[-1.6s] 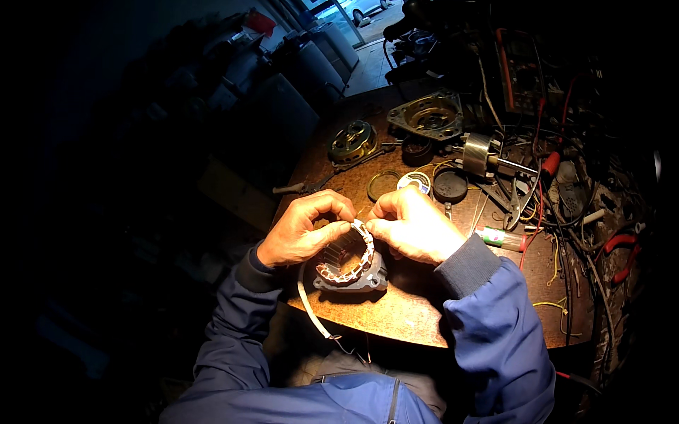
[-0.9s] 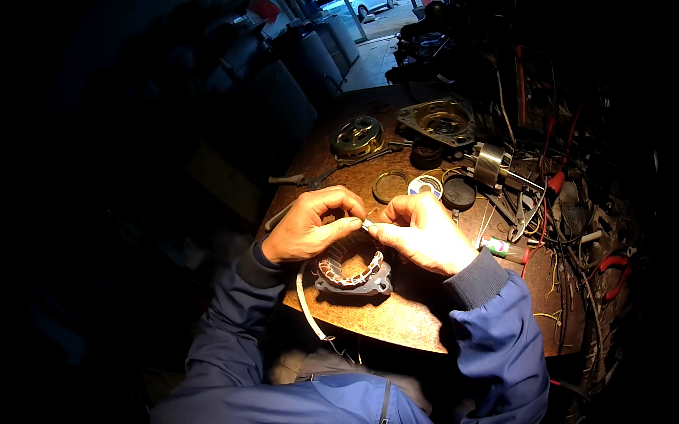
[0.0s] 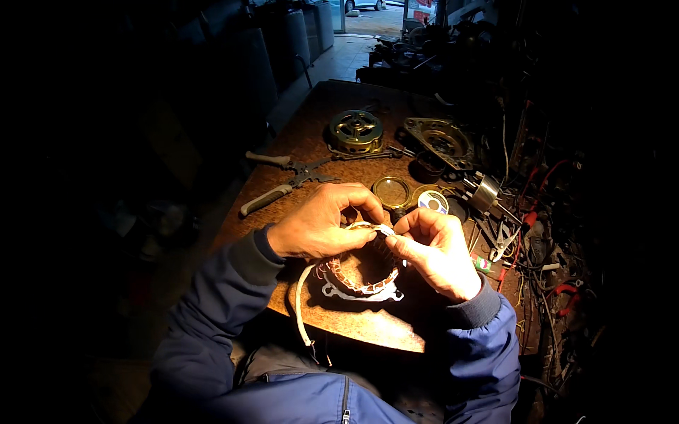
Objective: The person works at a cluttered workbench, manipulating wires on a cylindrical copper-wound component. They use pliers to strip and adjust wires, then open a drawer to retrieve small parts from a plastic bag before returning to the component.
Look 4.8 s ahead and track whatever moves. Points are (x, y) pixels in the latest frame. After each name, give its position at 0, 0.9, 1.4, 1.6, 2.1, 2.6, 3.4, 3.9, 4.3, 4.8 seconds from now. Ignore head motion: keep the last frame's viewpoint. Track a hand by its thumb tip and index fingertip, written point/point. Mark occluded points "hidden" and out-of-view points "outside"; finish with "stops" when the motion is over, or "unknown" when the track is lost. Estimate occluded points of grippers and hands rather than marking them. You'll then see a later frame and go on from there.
left hand: (372, 237)/(382, 220) (369, 230)/(379, 219) (371, 237)/(379, 228) (369, 234)/(376, 228) (374, 241)/(378, 232) (371, 243)/(373, 236) (375, 236)/(378, 223) (382, 235)/(385, 224) (381, 233)/(385, 225) (375, 212)/(381, 207)
right hand: (389, 239)/(393, 237) (397, 232)/(398, 232) (393, 248)/(398, 239) (392, 252)/(394, 242) (392, 252)/(396, 243) (393, 252)/(398, 246) (399, 241)/(402, 240) stops

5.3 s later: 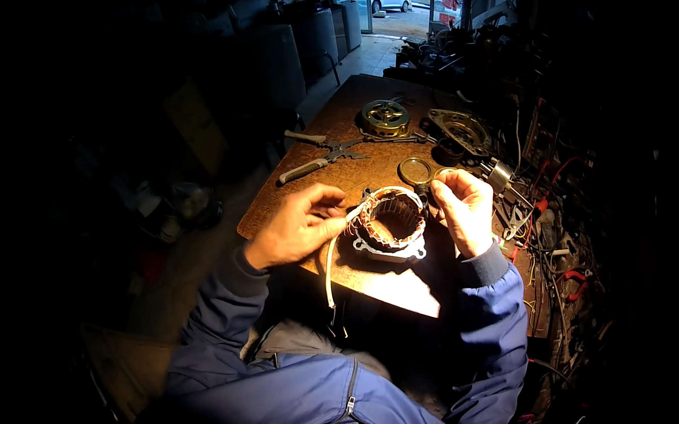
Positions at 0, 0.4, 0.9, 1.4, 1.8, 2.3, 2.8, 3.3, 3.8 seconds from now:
crinkled white lacing string: (351, 227) (347, 227) (346, 227) (350, 226) (332, 213) (431, 149) (426, 178) (420, 205) (418, 224)
left hand: (344, 221)/(345, 197) (340, 224)/(343, 202) (332, 216)/(330, 210) (351, 227)/(348, 219) (327, 179)/(332, 185) (436, 127)/(439, 128) (409, 143)/(420, 141) (369, 206)/(383, 198) (372, 203)/(376, 200)
right hand: (432, 184)/(431, 188) (429, 184)/(429, 188) (428, 187)/(427, 190) (426, 189)/(426, 193) (427, 189)/(426, 194) (426, 187)/(424, 169) (434, 182)/(429, 175) (428, 203)/(430, 191) (423, 230)/(422, 217)

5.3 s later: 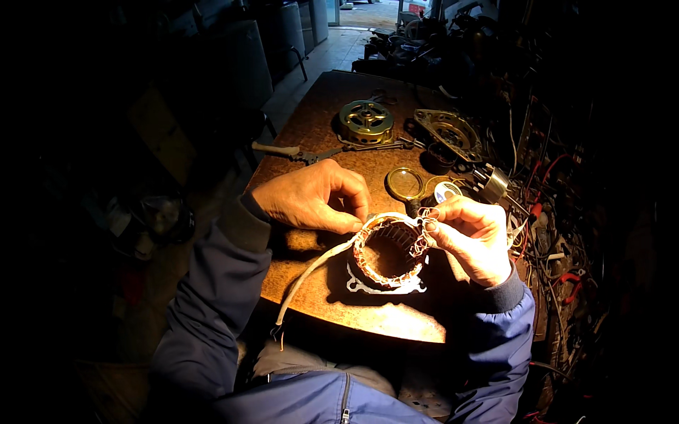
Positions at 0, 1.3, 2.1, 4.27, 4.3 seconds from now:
crinkled white lacing string: (422, 232) (444, 213) (428, 212) (397, 241) (396, 241)
left hand: (355, 229)/(360, 227) (354, 224)/(358, 221) (353, 230)/(357, 226) (361, 218)/(365, 199) (363, 216)/(371, 198)
right hand: (429, 227)/(428, 223) (454, 201)/(449, 193) (436, 201)/(433, 203) (436, 235)/(427, 224) (434, 235)/(425, 223)

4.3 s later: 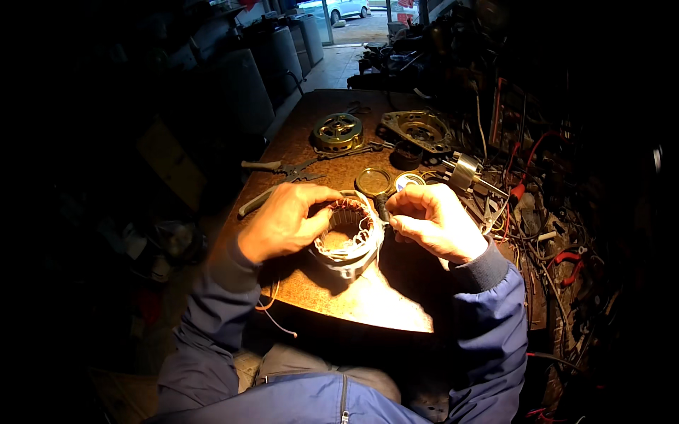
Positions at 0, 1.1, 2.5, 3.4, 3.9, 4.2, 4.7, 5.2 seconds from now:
copper-wound motor stator with lead cable: (349, 232) (349, 219) (351, 216) (352, 215) (351, 218) stops
crinkled white lacing string: (361, 233) hidden hidden hidden (371, 245) (371, 252) (372, 258) hidden
left hand: (329, 212)/(337, 197) (348, 235)/(343, 228) (342, 230)/(344, 222) (350, 232)/(342, 229) (353, 238)/(352, 216) (351, 240)/(353, 221) (352, 240)/(353, 223) (363, 238)/(353, 221)
right hand: (396, 224)/(389, 214) (369, 236)/(365, 226) (369, 242)/(370, 238) (374, 242)/(375, 231) (379, 237)/(376, 224) (374, 236)/(371, 224) (381, 224)/(381, 216) unknown

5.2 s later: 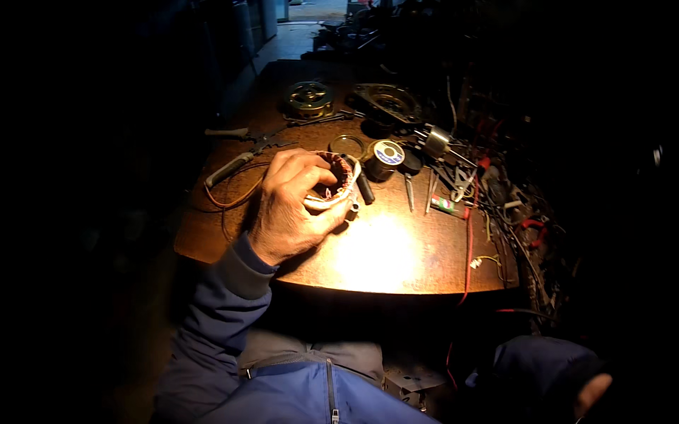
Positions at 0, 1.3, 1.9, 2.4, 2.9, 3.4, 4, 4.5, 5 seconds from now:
copper-wound motor stator with lead cable: (333, 184) (315, 176) stops
metal tweezers: (431, 191) (389, 179) (363, 203) (360, 202) (364, 202) (362, 202) (361, 205) (362, 209) (358, 215)
left hand: (348, 201)/(338, 183) (316, 213)/(307, 187) (301, 202)/(303, 191) (301, 201)/(303, 192) (300, 202)/(304, 191) (300, 200)/(304, 191) (304, 196)/(305, 193) stops

